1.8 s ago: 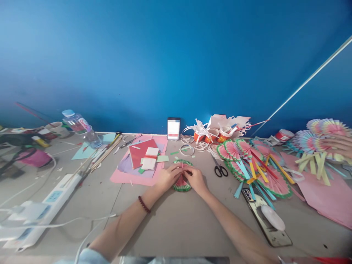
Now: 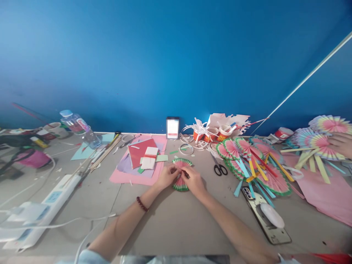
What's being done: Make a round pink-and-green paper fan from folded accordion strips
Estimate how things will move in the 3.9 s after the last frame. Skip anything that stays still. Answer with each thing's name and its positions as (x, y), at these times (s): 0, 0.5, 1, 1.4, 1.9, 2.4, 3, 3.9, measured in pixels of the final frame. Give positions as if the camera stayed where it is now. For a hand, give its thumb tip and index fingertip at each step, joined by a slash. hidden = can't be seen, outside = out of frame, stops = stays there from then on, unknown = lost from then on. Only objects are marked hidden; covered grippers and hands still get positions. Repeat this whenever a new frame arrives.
left hand: (182, 169)/(180, 173) (182, 170)/(180, 173) (181, 172)/(181, 174) (180, 171)/(181, 174) (180, 169)/(179, 174) (175, 170)/(176, 173) (174, 168)/(175, 170) (174, 171)/(178, 169)
right hand: (184, 172)/(179, 170) (184, 172)/(181, 173) (184, 173)/(183, 175) (183, 176)/(183, 175) (185, 171)/(183, 173) (189, 173)/(186, 175) (188, 172)/(184, 174) (186, 170)/(185, 170)

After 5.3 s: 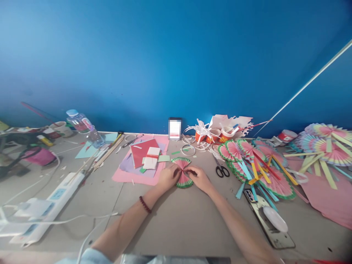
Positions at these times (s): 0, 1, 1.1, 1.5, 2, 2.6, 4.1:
right hand: (190, 173)/(184, 172) (186, 173)/(183, 165) stops

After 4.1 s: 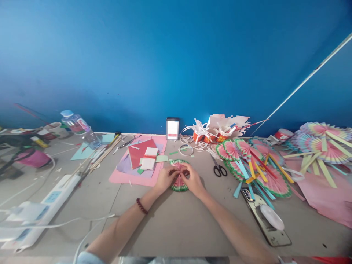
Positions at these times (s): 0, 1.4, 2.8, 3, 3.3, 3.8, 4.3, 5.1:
right hand: (183, 174)/(180, 165) (182, 173)/(181, 165) (181, 173)/(181, 166) (181, 173)/(180, 166) (183, 173)/(180, 167) (183, 172)/(180, 167) (183, 175)/(180, 168) (184, 174)/(179, 173)

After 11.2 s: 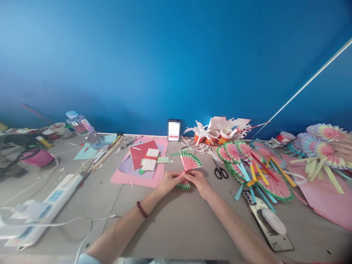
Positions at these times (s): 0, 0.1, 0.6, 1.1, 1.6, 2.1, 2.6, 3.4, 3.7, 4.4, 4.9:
pink-and-green pleated paper fan: (185, 172) (186, 172) (187, 173) (188, 173) (188, 173) (187, 172) (184, 170) (183, 169) (177, 166) stops
left hand: (186, 175)/(186, 181) (186, 175)/(187, 180) (188, 177)/(189, 181) (188, 177)/(190, 181) (188, 177)/(189, 178) (187, 176)/(188, 179) (185, 176)/(185, 176) (184, 177)/(183, 173) (182, 173)/(179, 170) (182, 173)/(179, 170) (180, 168)/(179, 169)
right hand: (184, 175)/(182, 174) (184, 175)/(182, 174) (186, 172)/(184, 174) (186, 172)/(186, 174) (187, 172)/(187, 175) (188, 170)/(186, 172) (197, 164)/(199, 160) (197, 166)/(194, 165) (189, 173)/(187, 171) (190, 172)/(188, 173) (188, 173)/(186, 174)

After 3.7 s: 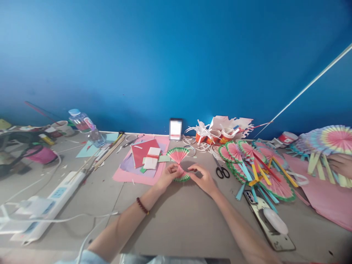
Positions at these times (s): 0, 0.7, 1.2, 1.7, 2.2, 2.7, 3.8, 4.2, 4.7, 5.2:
pink-and-green pleated paper fan: (179, 165) (180, 166) (178, 167) (183, 174) (182, 174) (181, 172) (178, 169) (180, 172) (181, 171) (178, 167)

